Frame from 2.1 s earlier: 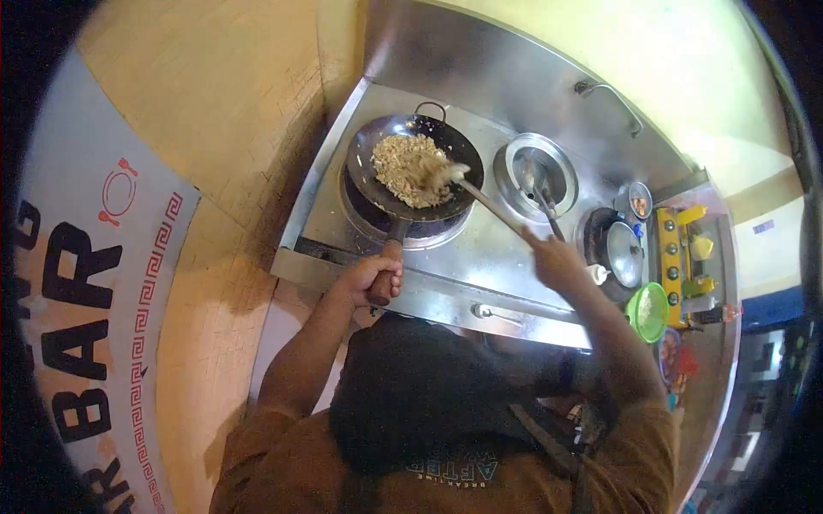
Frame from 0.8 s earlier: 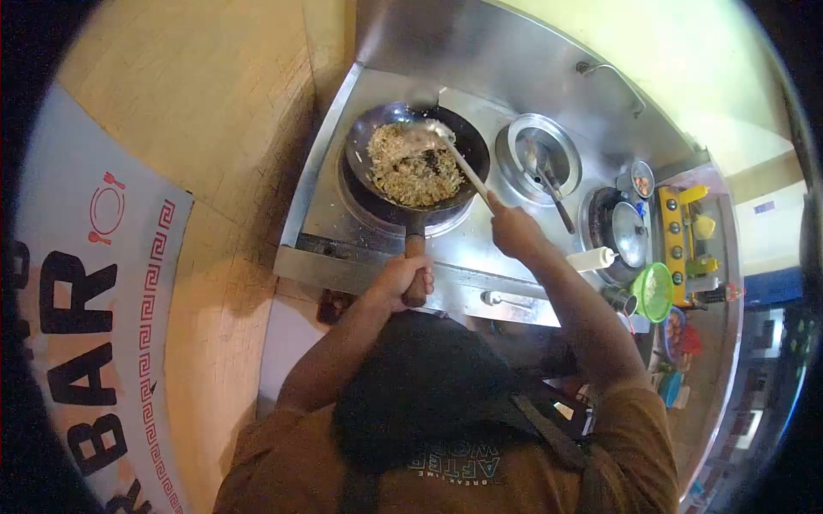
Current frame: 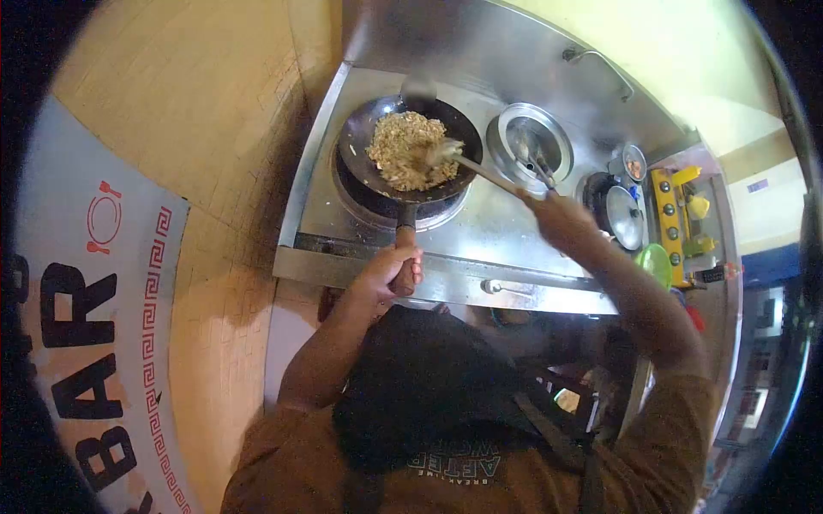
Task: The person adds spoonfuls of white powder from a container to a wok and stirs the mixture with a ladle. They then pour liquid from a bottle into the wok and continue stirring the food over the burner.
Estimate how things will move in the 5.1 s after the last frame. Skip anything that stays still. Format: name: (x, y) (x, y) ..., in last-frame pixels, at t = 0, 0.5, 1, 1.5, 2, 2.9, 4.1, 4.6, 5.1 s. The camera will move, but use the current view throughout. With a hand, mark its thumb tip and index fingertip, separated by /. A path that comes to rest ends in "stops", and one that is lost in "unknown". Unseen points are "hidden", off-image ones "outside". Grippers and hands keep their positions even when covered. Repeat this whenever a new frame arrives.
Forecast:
black wok with wooden handle: (410, 150) (406, 141) (412, 142) (412, 147) (409, 145) (409, 139) (421, 182) (412, 179) (410, 166)
long metal ladle: (504, 184) (465, 159) (438, 180) (501, 198) (453, 226) (530, 145) (476, 235) (471, 230) (471, 227)
left hand: (419, 252)/(416, 255) (409, 252)/(405, 252) (405, 250)/(402, 251) (425, 253)/(421, 256) (417, 254)/(414, 258) (414, 151)/(454, 163) (425, 313)/(423, 323) (408, 313)/(411, 324) (401, 293)/(400, 309)
right hand: (547, 212)/(525, 187) (481, 189)/(475, 165) (467, 213)/(460, 186) (529, 234)/(516, 204) (477, 264)/(470, 231) (542, 247)/(541, 200) (516, 284)/(497, 236) (509, 300)/(487, 252) (512, 286)/(495, 240)

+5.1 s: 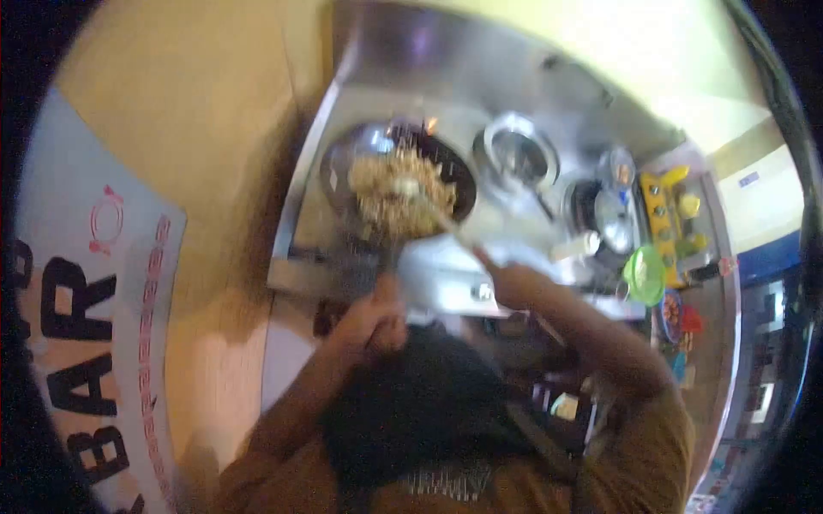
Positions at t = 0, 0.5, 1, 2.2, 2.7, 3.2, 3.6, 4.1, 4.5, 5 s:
black wok with wooden handle: (397, 177) (404, 186) (399, 172) (401, 172) (392, 161) (398, 158) (417, 167) (390, 185) (396, 161) (396, 183)
long metal ladle: (459, 235) (463, 231) (515, 190) (465, 192) (467, 191) (441, 203) (424, 201) (420, 185) (418, 174) (461, 254)
left hand: (393, 300)/(392, 315) (394, 323)/(392, 333) (392, 268)/(394, 269) (418, 278)/(414, 282) (397, 269)/(394, 270) (398, 268)/(394, 268) (390, 263)/(390, 269) (401, 263)/(402, 272) (395, 263)/(395, 269) (394, 289)/(389, 300)
right hand: (503, 291)/(483, 248) (511, 283)/(484, 245) (557, 217)/(532, 195) (505, 222)/(485, 200) (481, 222)/(479, 201) (453, 222)/(449, 208) (439, 237)/(441, 228) (458, 277)/(455, 252) (436, 217)/(430, 187) (504, 304)/(482, 261)

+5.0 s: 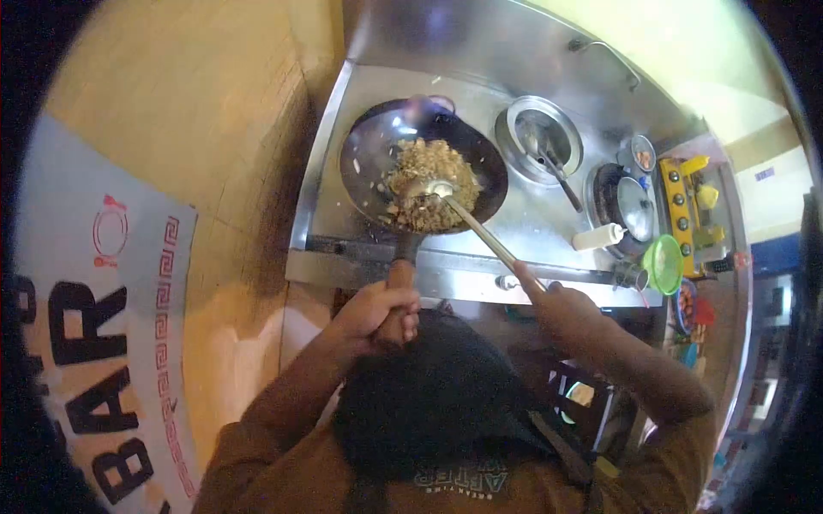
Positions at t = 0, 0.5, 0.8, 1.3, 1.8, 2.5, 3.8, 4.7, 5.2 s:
black wok with wooden handle: (424, 167) (423, 161) (418, 170) (429, 165) (423, 141) (422, 137) (422, 147) (417, 136) (418, 135)
long metal ladle: (492, 243) (490, 232) (480, 227) (493, 219) (506, 185) (460, 170) (492, 192) (464, 193) (458, 194)
left hand: (424, 284)/(418, 296) (421, 305)/(420, 319) (418, 295)/(421, 303) (424, 298)/(422, 302) (418, 253)/(417, 249) (417, 253)/(416, 248) (442, 257)/(439, 259) (437, 238)/(437, 240) (463, 211)/(459, 219)
right hand: (536, 298)/(515, 251) (525, 313)/(503, 269) (527, 282)/(505, 240) (546, 261)/(522, 229) (543, 223)/(530, 196) (488, 209)/(480, 179) (521, 237)/(507, 203) (476, 231)/(478, 200) (575, 244)/(597, 250)

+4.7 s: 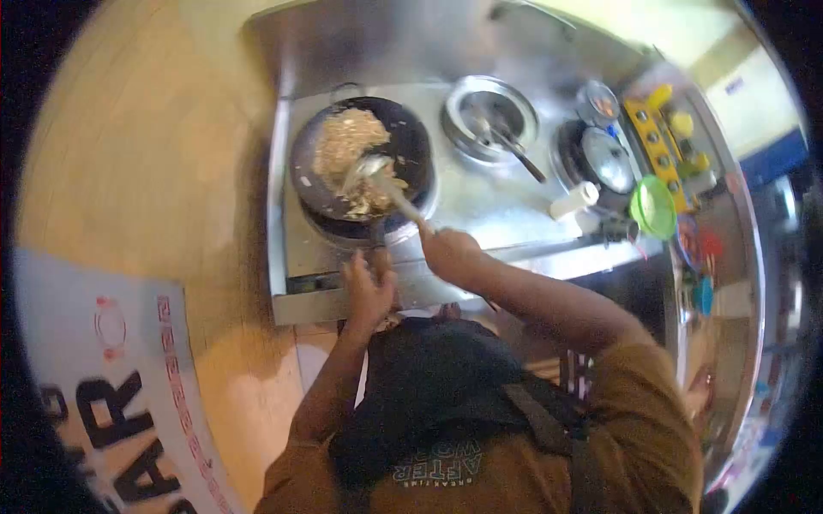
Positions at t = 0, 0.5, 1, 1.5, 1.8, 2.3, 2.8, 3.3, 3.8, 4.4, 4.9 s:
long metal ladle: (410, 212) (395, 220) (371, 241) (281, 230) (279, 247) (270, 240) (265, 242) (266, 238) (275, 237) (355, 202) (396, 187)
white squeeze bottle: (574, 200) (574, 200) (586, 185) (389, 105) (383, 101) (367, 98) (360, 101) (374, 103) (397, 117) (558, 213) (552, 210)
left hand: (394, 265)/(396, 266) (404, 237)/(403, 246) (380, 254)/(376, 266) (296, 246)/(294, 257) (293, 259)/(292, 268) (289, 244)/(284, 249) (285, 248)/(283, 242) (286, 245)/(285, 231) (296, 248)/(293, 229) (373, 208)/(368, 213) (415, 190)/(404, 194)
right hand: (432, 247)/(426, 215) (553, 221)/(579, 220) (570, 202)/(584, 185) (416, 92)/(411, 85) (406, 83)/(400, 79) (380, 81)/(376, 76) (376, 81)/(369, 79) (388, 84)/(387, 79) (422, 110)/(416, 100) (538, 221)/(555, 208) (439, 252)/(441, 210)

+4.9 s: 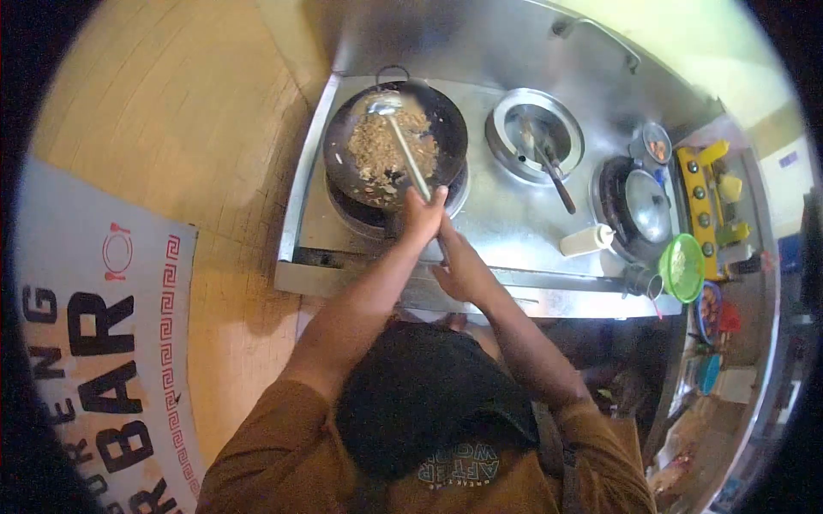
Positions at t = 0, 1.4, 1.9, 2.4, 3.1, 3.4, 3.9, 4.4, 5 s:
black wok with wooden handle: (395, 145) (379, 189) (385, 163) (389, 151) (387, 156) (386, 150) (387, 148) (390, 155) (388, 158)
long metal ladle: (419, 182) (448, 263) (495, 218) (412, 179) (474, 188) (438, 192) (429, 175) (394, 198) (451, 226)
left hand: (439, 189)/(427, 191) (351, 342)/(348, 354) (372, 275)/(371, 277) (373, 271)/(373, 269) (383, 273)/(382, 276) (382, 267)/(381, 268) (382, 265)/(382, 265) (393, 266)/(391, 271) (387, 269)/(385, 273)
right hand: (445, 258)/(459, 217) (494, 340)/(483, 292) (544, 263)/(517, 225) (445, 224)/(438, 192) (501, 221)/(497, 195) (448, 216)/(451, 201) (453, 214)/(449, 187) (429, 238)/(413, 204) (493, 282)/(478, 239)

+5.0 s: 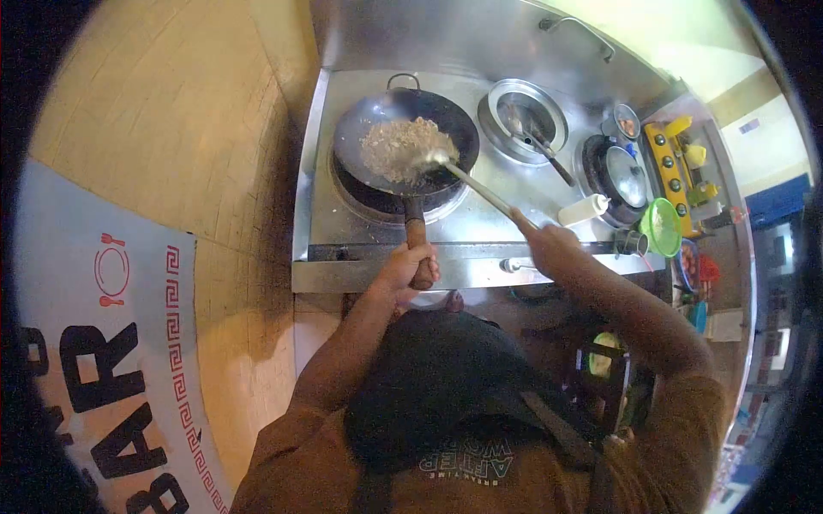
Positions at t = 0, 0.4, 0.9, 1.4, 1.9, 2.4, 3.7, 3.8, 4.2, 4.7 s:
black wok with wooden handle: (406, 144) (403, 135) (420, 156) (422, 151) (423, 157) (401, 150) (402, 137) (407, 150) stops
long metal ladle: (494, 200) (434, 156) (500, 222) (487, 220) (484, 210) (523, 162) (454, 189) (472, 187) (494, 201) (477, 170)
left hand: (433, 248)/(430, 253) (419, 246)/(418, 251) (426, 269)/(426, 276) (420, 291)/(426, 295) (422, 288)/(424, 298) (412, 256)/(411, 250) (417, 252)/(416, 252) (440, 259)/(437, 261) (430, 250)/(427, 250) (442, 252)/(439, 255)
right hand: (539, 245)/(519, 210) (465, 198)/(454, 165) (558, 267)/(529, 227) (533, 289)/(520, 237) (532, 268)/(514, 231) (583, 197)/(552, 167) (486, 211)/(469, 181) (504, 216)/(484, 186) (538, 240)/(516, 207) (506, 214)/(492, 180)

